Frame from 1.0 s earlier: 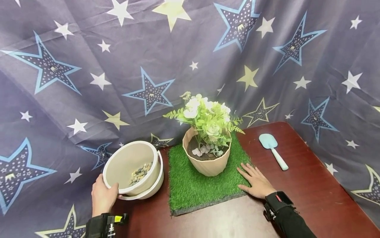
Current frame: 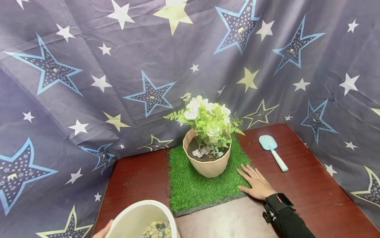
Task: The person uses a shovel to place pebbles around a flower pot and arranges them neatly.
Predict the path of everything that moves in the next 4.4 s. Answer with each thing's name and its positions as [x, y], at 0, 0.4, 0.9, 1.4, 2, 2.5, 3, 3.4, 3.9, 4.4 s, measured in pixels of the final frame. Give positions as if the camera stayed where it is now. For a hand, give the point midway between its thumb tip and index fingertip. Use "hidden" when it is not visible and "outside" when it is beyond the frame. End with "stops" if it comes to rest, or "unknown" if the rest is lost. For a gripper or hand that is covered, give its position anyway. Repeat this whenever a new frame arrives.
white plastic bucket: [161, 209] [197, 216] [230, 210] stops
light blue shovel: [271, 149] [271, 149] [271, 149] [271, 149] [271, 148] [272, 144] [258, 154] [231, 195] hidden hidden
right hand: [230, 177] [230, 176] [231, 178] [254, 152] [270, 156] [269, 148] [264, 158] [236, 187] [221, 193] [221, 193]

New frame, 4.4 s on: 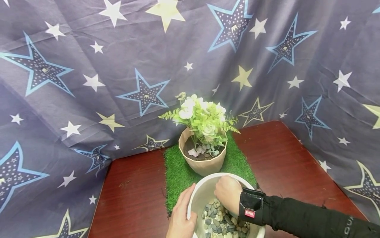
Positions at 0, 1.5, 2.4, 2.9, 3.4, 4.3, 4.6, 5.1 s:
light blue shovel: hidden [217, 214] [213, 210] [212, 212] [211, 213] [229, 205] [237, 197] [247, 191]
scoop of small pebbles: hidden hidden [203, 216] [203, 217] [201, 217] [211, 209] [220, 200] [228, 193]
right hand: [217, 192] [217, 207] [216, 203] [215, 206] [215, 209] [236, 205] [243, 198] [252, 193]

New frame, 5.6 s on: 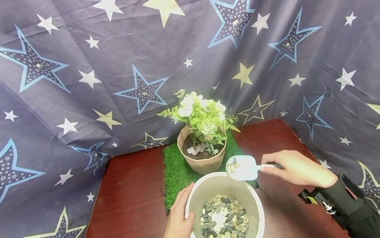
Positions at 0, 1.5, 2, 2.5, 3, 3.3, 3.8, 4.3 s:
light blue shovel: [251, 167] [247, 140] [243, 144] [240, 144] [238, 142] [237, 141] [238, 140] [242, 144]
scoop of small pebbles: [233, 166] [237, 137] [235, 141] [232, 141] [231, 140] [230, 140] stops
right hand: [254, 171] [246, 143] [242, 143] [237, 143] [237, 144] [237, 142] [238, 142] [241, 142]

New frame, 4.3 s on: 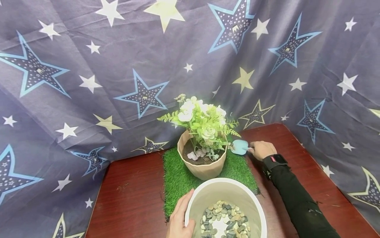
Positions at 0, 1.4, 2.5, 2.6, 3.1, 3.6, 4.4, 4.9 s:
light blue shovel: [243, 148] hidden [241, 154] [241, 155] [238, 156] [237, 156] [248, 153] [259, 157]

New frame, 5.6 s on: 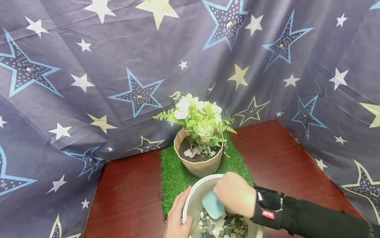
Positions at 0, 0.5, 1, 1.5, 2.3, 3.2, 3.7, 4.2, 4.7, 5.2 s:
light blue shovel: [214, 204] [215, 208] [221, 218] [218, 218] [212, 218] [214, 220] [213, 224] [212, 224] [213, 225] [220, 226]
scoop of small pebbles: hidden hidden hidden hidden hidden hidden hidden [201, 233] [201, 236] outside
right hand: [219, 195] [210, 195] [217, 201] unknown

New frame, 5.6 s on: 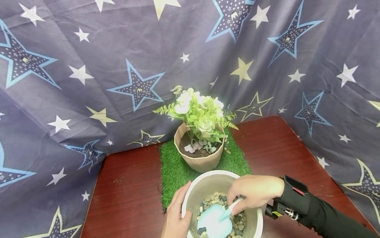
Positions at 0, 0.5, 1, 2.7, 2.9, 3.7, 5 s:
light blue shovel: [221, 218] [237, 180] [248, 156] [243, 157] [243, 156] [245, 154] [217, 199]
scoop of small pebbles: [202, 232] [217, 187] [230, 157] stops
right hand: [228, 210] [243, 179] [250, 160] [243, 156] unknown

